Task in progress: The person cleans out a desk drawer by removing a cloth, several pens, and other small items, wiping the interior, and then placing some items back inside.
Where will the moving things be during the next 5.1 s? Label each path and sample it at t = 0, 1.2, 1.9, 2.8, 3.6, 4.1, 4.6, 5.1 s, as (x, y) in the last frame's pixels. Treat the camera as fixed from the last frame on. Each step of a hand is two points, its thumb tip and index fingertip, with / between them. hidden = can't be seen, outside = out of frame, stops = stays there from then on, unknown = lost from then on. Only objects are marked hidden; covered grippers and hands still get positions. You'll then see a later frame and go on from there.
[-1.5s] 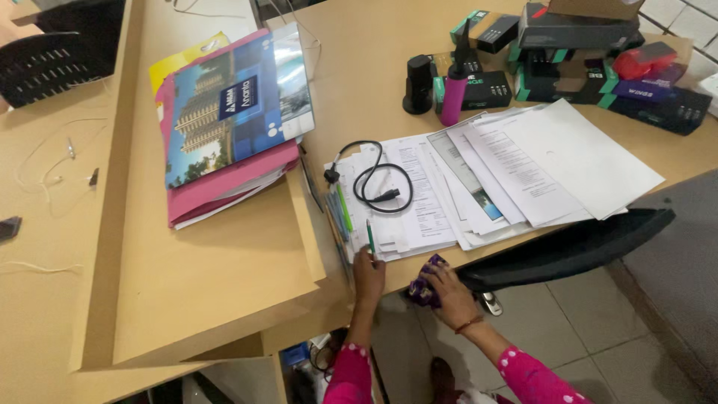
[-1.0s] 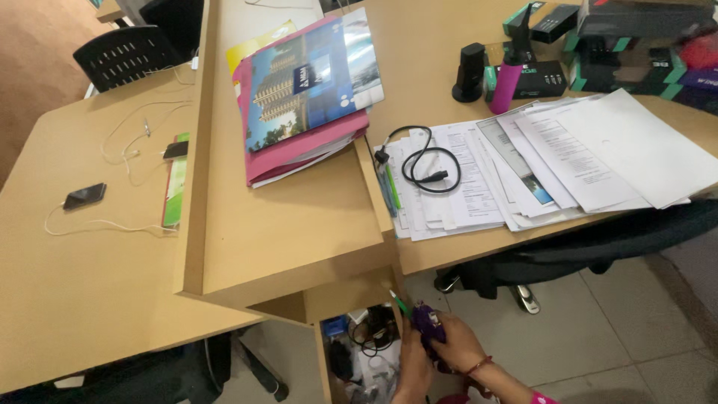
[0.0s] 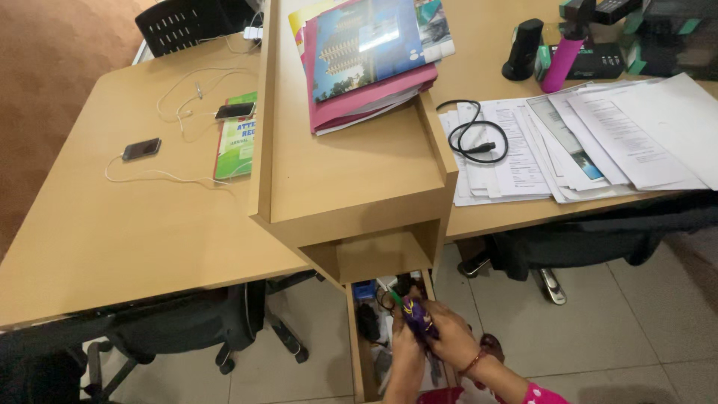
purple floral cloth: (418, 321) (416, 339) (438, 314) (418, 327) (423, 328) (422, 339) (421, 344) (425, 333)
green and white pen: (399, 302) (382, 312) (374, 321) (397, 309) (404, 309) (397, 313) (395, 319) (369, 334)
left hand: (411, 314)/(410, 296) (385, 314)/(399, 308) (385, 319)/(384, 317) (405, 330)/(406, 316) (404, 317)/(411, 308) (393, 323)/(406, 309) (392, 329)/(414, 324) (371, 331)/(377, 319)
right hand: (422, 331)/(417, 301) (412, 338)/(407, 325) (431, 311)/(433, 300) (419, 346)/(417, 316) (408, 326)/(409, 306) (406, 343)/(403, 329) (410, 346)/(405, 339) (422, 331)/(421, 323)

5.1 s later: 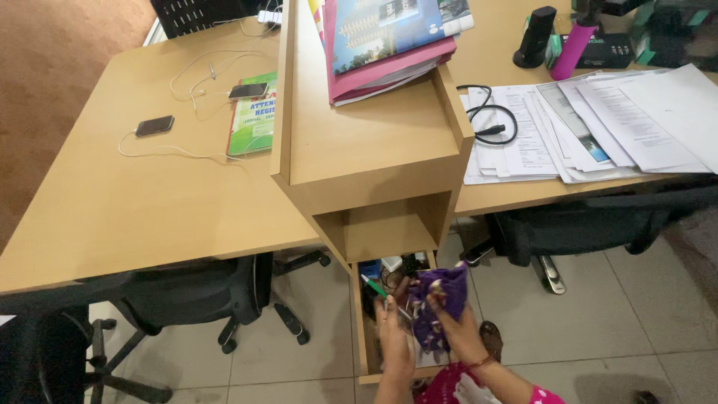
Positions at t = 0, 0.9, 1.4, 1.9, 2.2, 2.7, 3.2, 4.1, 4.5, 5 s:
purple floral cloth: (439, 301) (440, 278) (436, 322) (459, 280) (412, 326) (415, 325) (440, 315) (421, 324) (424, 295) (422, 292)
green and white pen: (386, 297) (418, 308) (407, 310) (391, 310) (390, 297) (390, 299) (381, 304) (354, 294) hidden hidden
left hand: (389, 293)/(394, 284) (427, 305)/(429, 301) (408, 305)/(414, 292) (403, 308)/(400, 304) (407, 318)/(407, 310) (407, 320)/(403, 308) (386, 310)/(378, 303) (361, 296)/(373, 297) (421, 326)/(410, 310) (420, 315)/(423, 322)
right hand: (436, 298)/(435, 292) (434, 261)/(430, 274) (428, 295)/(417, 299) (463, 277)/(452, 277) (424, 339)/(420, 301) (419, 331)/(417, 304) (438, 321)/(435, 317) (425, 322)/(419, 320) (422, 309)/(420, 301) (425, 304)/(421, 298)

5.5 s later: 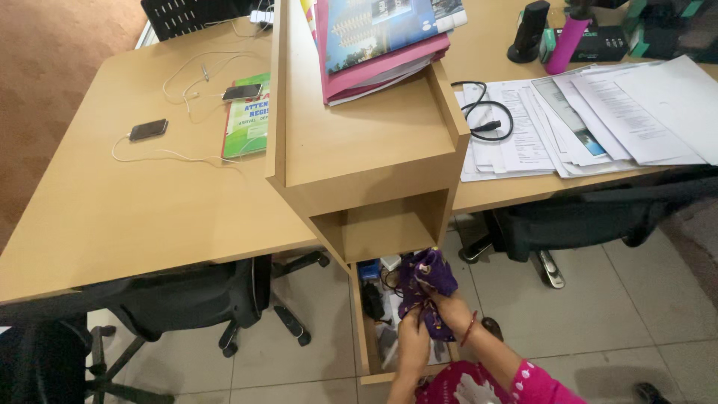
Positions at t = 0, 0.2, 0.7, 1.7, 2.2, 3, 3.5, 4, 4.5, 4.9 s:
purple floral cloth: (426, 286) (429, 290) (418, 293) (422, 288) (417, 288) (425, 298) (425, 298) (409, 322) (420, 326) (415, 327)
green and white pen: hidden hidden hidden (419, 274) hidden hidden (398, 308) (396, 312) stops
left hand: (422, 314)/(425, 304) (423, 319)/(430, 322) (416, 313)/(421, 309) (408, 304)/(414, 315) (407, 306)/(417, 305) (407, 316)/(406, 304) (405, 315)/(405, 301) (399, 330)/(397, 317) (387, 318)/(388, 313) (404, 344)/(400, 338)
right hand: (426, 286)/(423, 281) (429, 288)/(424, 284) (417, 306)/(415, 297) (417, 296)/(419, 281) (411, 297)/(411, 286) (415, 305)/(415, 298) (421, 306)/(420, 297) (426, 325)/(413, 314) (425, 334)/(430, 332) (432, 337)/(427, 325)

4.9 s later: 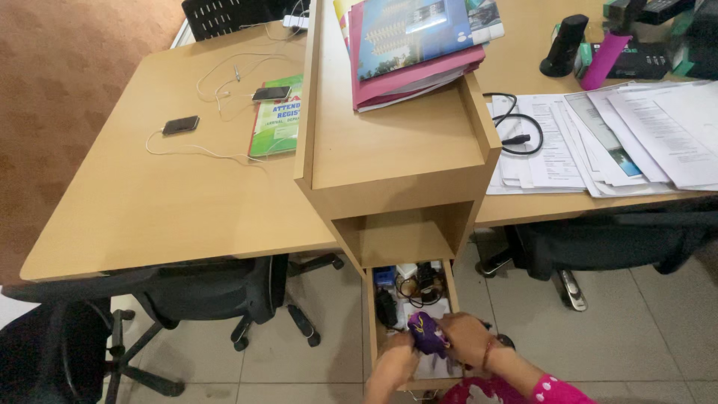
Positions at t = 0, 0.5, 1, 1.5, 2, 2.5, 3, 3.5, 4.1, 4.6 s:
purple floral cloth: (429, 334) (458, 303) (442, 319) (450, 311) (423, 324) (425, 335) (443, 340) (432, 332) (427, 329) (416, 335)
green and white pen: (410, 323) (413, 324) (412, 322) (410, 319) (408, 315) (375, 316) (422, 317) (414, 309) (404, 300) (387, 314)
left hand: (416, 350)/(412, 344) (405, 334)/(414, 344) (427, 334)/(432, 327) (431, 336)/(440, 338) (428, 328)/(405, 307) (393, 327)/(403, 320) (427, 334)/(431, 325) (454, 346)/(455, 346) (418, 326)/(427, 322) (416, 329)/(414, 317)
right hand: (446, 346)/(441, 333) (454, 297)/(448, 299) (445, 294)/(429, 300) (452, 289)/(440, 292) (429, 347)/(433, 308) (453, 302)/(468, 275) (443, 298)/(439, 299) (451, 295)/(444, 302) (417, 337)/(413, 320) (418, 336)/(424, 316)

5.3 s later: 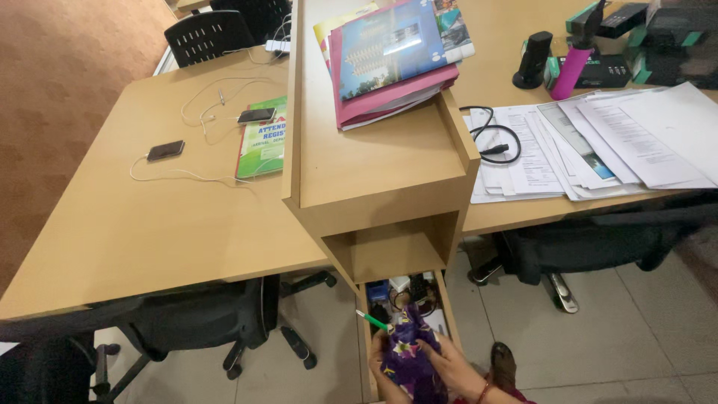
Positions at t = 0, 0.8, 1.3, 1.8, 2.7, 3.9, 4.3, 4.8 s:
purple floral cloth: (412, 357) (432, 381) (447, 376) (413, 344) (427, 349) (480, 310) (488, 329) (496, 358)
green and white pen: (381, 327) (402, 337) (340, 327) hidden hidden (392, 345) (408, 348) (426, 343)
left hand: (398, 339)/(394, 329) (414, 341)/(407, 334) (349, 334)/(358, 330) (410, 344)/(419, 342) (423, 345)/(427, 340) (397, 374)/(397, 361) (412, 367)/(414, 364) (430, 362)/(427, 357)
right hand: (422, 339)/(417, 341) (427, 366)/(410, 334) (430, 343)/(421, 348) (415, 338)/(418, 312) (433, 351)/(438, 326) (497, 296)/(497, 286) (500, 322)/(508, 304) (504, 355)/(511, 334)

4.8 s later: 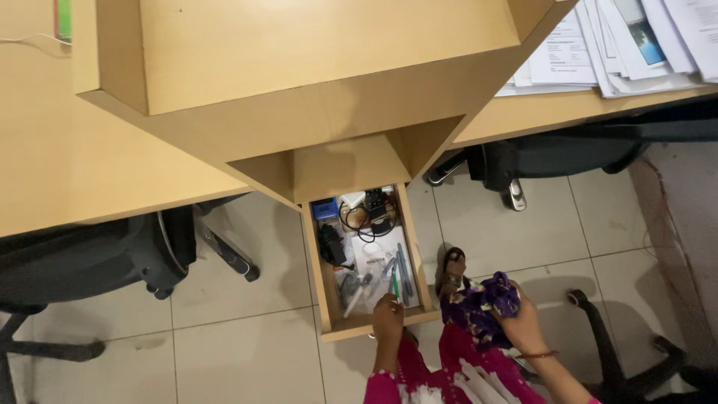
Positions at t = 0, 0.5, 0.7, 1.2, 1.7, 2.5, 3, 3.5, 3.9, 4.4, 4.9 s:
purple floral cloth: (480, 310) (478, 310) (464, 306) (462, 312) (534, 257) (532, 153) (534, 146) (530, 150) (538, 173) (508, 268) (455, 314)
green and white pen: (396, 288) (415, 277) (415, 277) hidden hidden hidden hidden hidden hidden hidden hidden
lime green pen: hidden hidden hidden hidden (441, 56) (441, 56) (441, 56) (478, 56) (491, 144) (452, 210) (409, 253)
left hand: (398, 304)/(395, 298) (412, 306)/(405, 293) (415, 295)/(416, 287) (449, 294)/(450, 284) (502, 232)/(489, 225) (470, 86)/(462, 76) (454, 69)/(452, 69) (491, 85)/(481, 81) (514, 165)/(519, 155) (490, 243)/(496, 234) (437, 289)/(449, 278)
right hand: (490, 306)/(501, 282) (488, 308)/(498, 283) (475, 301)/(486, 276) (461, 326)/(473, 279) (558, 281)/(570, 217) (520, 158)/(526, 111) (529, 157)/(526, 103) (539, 159)/(523, 113) (545, 174)/(545, 145) (504, 257)/(504, 238) (459, 319)/(458, 288)

